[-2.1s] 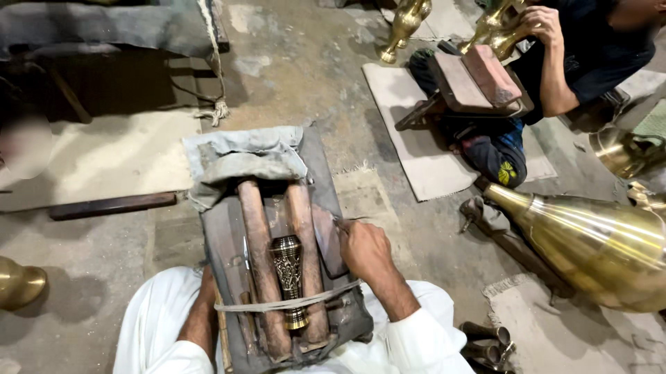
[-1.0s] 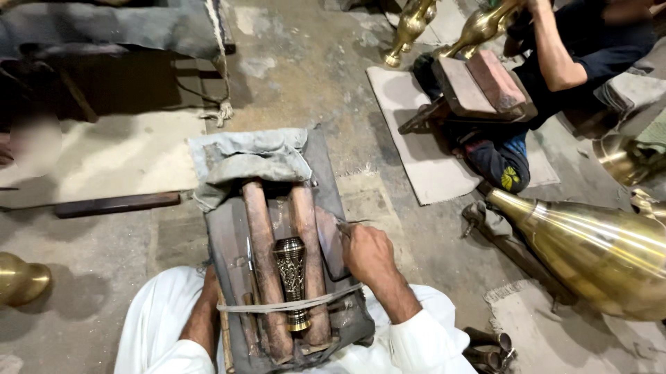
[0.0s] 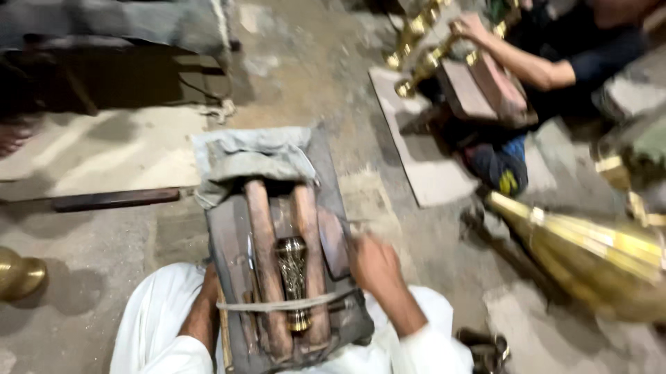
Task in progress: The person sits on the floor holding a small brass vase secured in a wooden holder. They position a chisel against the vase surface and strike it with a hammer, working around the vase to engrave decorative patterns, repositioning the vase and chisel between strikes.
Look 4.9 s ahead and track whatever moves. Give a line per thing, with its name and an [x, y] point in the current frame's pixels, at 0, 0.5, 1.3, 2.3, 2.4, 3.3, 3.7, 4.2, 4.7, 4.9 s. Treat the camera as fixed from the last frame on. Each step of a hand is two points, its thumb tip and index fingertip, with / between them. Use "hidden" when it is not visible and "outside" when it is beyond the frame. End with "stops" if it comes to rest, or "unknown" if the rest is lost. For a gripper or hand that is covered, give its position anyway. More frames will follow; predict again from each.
slim steel chisel: [345, 230] [345, 231] [365, 261] [361, 263] [362, 265] [344, 229] [342, 226] [353, 234] [371, 271] [365, 267]
left hand: [242, 247]/[249, 248] [239, 247]/[246, 241] [240, 249]/[247, 245] [244, 245]/[249, 238] [245, 246]/[250, 240] [246, 250]/[249, 243] [244, 247]/[251, 243] [245, 246]/[250, 240] [232, 245]/[234, 231] [226, 243]/[221, 226]
right hand: [352, 247]/[348, 242] [353, 246]/[347, 241] [356, 268]/[360, 244] [355, 264]/[350, 237] [354, 264]/[351, 246] [355, 256]/[346, 239] [350, 257]/[343, 243] [350, 236]/[342, 212] [362, 246]/[356, 238] [362, 248]/[368, 229]

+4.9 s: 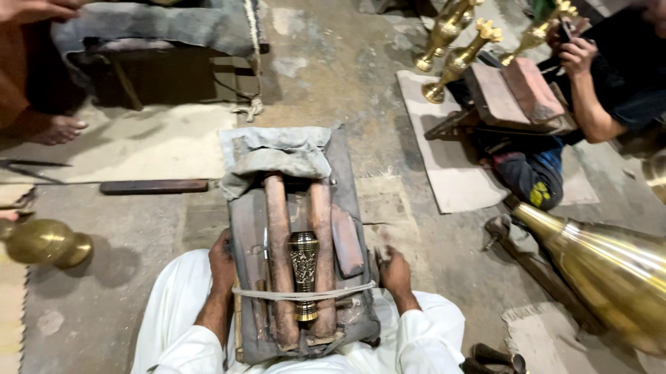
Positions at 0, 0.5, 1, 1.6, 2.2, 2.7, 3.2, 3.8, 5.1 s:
dark wooden mallet stick: hidden hidden hidden [409, 297] [392, 351] [385, 337] [400, 281] [406, 225] [402, 220]
brown engraving chisel: [266, 255] [266, 255] [266, 255] [260, 250] [238, 249] [263, 244] [322, 241] stops
left hand: [246, 234]/[243, 218] [242, 255]/[238, 243] [261, 271]/[266, 253] [253, 253]/[265, 241] [255, 250]/[246, 230] [280, 256]/[274, 232] [319, 257]/[313, 232] [304, 257]/[310, 232] [304, 258]/[311, 233]
right hand: [377, 249]/[384, 231] [345, 313]/[341, 289] [354, 323]/[352, 296] [397, 313]/[392, 303] [363, 311]/[359, 311] [364, 309]/[363, 302] [394, 284]/[383, 273] [411, 234]/[403, 209] [413, 227]/[402, 206]

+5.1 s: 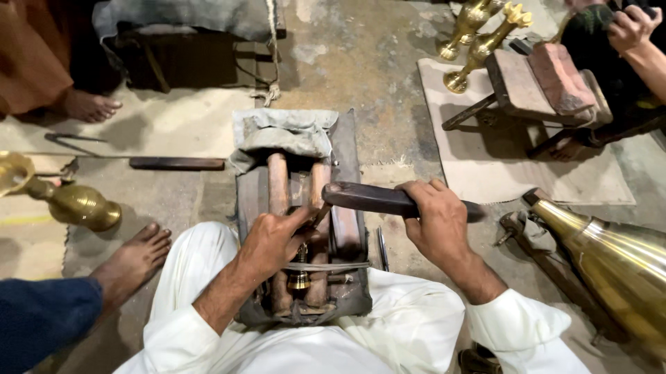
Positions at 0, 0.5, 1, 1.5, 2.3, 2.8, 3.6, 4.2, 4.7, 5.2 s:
dark wooden mallet stick: [402, 203] [407, 190] [404, 195] [404, 204] [407, 190] [398, 188] [419, 181] [404, 202] [399, 197] [406, 200]
right hand: [413, 210]/[402, 188] [406, 205]/[410, 190] [407, 211]/[406, 193] [414, 215]/[410, 190] [401, 211]/[401, 191] [404, 204]/[400, 182] [405, 193]/[413, 177] [409, 211]/[401, 191] stops

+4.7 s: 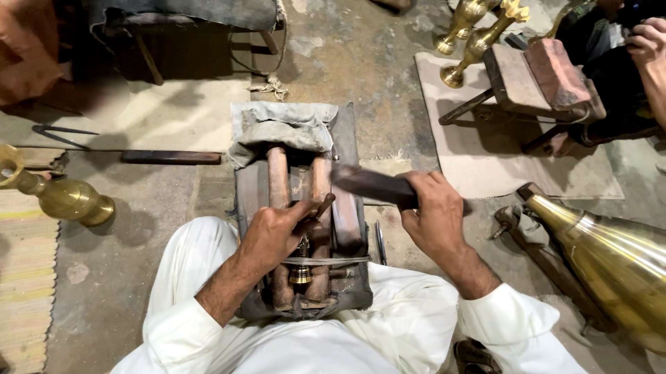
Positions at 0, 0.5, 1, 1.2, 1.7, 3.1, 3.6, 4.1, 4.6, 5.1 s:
dark wooden mallet stick: [400, 191] [406, 195] [409, 184] [430, 178] [406, 193] [404, 189] [411, 193] [408, 203] [405, 184] [330, 189]
brown engraving chisel: [323, 208] [321, 208] [326, 206] [323, 207] [326, 206] [325, 203] [325, 204] [303, 195] [314, 200] [267, 191]
left hand: [317, 224]/[317, 205] [316, 224]/[319, 199] [314, 223]/[317, 204] [313, 226]/[318, 202] [313, 223]/[319, 199] [311, 219]/[318, 197] [316, 219]/[321, 195] [305, 206]/[302, 189] [311, 215]/[311, 195] [284, 211]/[274, 191]
right hand: [409, 204]/[400, 181] [412, 202]/[403, 182] [413, 198]/[412, 177] [415, 191]/[417, 179] [412, 202]/[408, 178] [413, 200]/[406, 179] [418, 203]/[409, 178] [411, 214]/[404, 193] [396, 196]/[404, 180] [314, 210]/[325, 198]

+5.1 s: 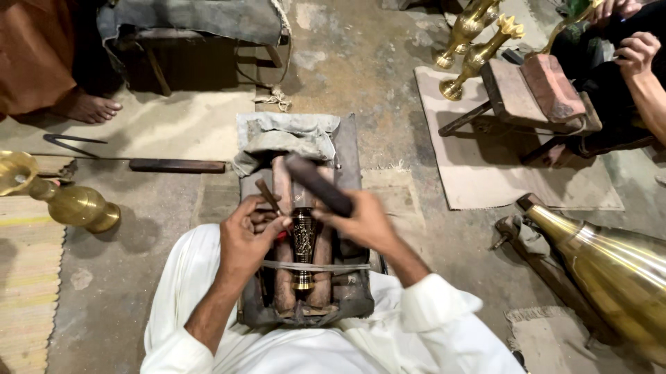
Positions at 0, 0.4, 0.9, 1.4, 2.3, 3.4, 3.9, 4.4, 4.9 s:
dark wooden mallet stick: [333, 197] [319, 204] [375, 192] [384, 171] [395, 172] [395, 180] [400, 186] [398, 177] [410, 185]
brown engraving chisel: [271, 199] [266, 204] [304, 206] [306, 205] [311, 206] [314, 205] [312, 207] [315, 209] [321, 208]
left hand: [287, 218]/[278, 199] [282, 223]/[275, 204] [309, 222]/[300, 201] [309, 219]/[300, 202] [310, 220]/[303, 199] [310, 224]/[312, 202] [293, 232]/[306, 202] [305, 227]/[311, 202] [316, 223]/[315, 205]
right hand: [317, 218]/[328, 207] [301, 221]/[316, 205] [386, 203]/[374, 179] [396, 177]/[381, 161] [404, 179]/[390, 159] [404, 193]/[391, 168] [408, 191]/[394, 168] [410, 191]/[394, 170] [412, 192]/[404, 169]

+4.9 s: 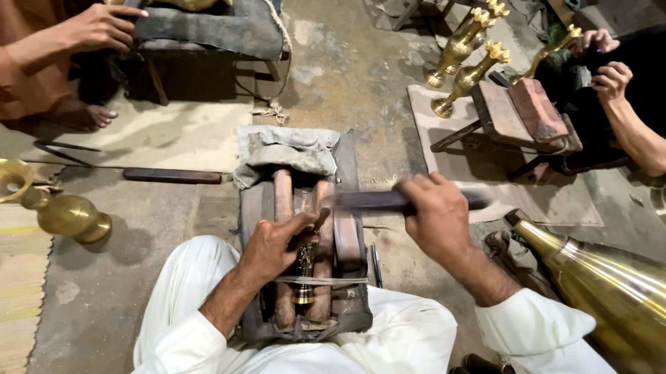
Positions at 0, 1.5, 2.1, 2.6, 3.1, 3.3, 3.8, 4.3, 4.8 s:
dark wooden mallet stick: [408, 201] [396, 205] [403, 198] [400, 189] [413, 201] [414, 203] [397, 209] [389, 223] [411, 209]
brown engraving chisel: [319, 221] [315, 220] [316, 219] [318, 219] [319, 220] [320, 220] [286, 195] [317, 208] [326, 213]
left hand: [314, 236]/[314, 218] [309, 234]/[311, 213] [310, 235]/[312, 212] [312, 235]/[315, 212] [314, 234]/[316, 214] [312, 234]/[316, 214] [292, 216]/[291, 198] [316, 228]/[314, 206] [318, 229]/[322, 207]
right hand: [410, 207]/[402, 185] [403, 215]/[394, 192] [409, 207]/[397, 183] [410, 202]/[400, 181] [417, 206]/[406, 182] [416, 206]/[407, 184] [406, 222]/[399, 199] [383, 243]/[390, 227] [416, 217]/[408, 193]

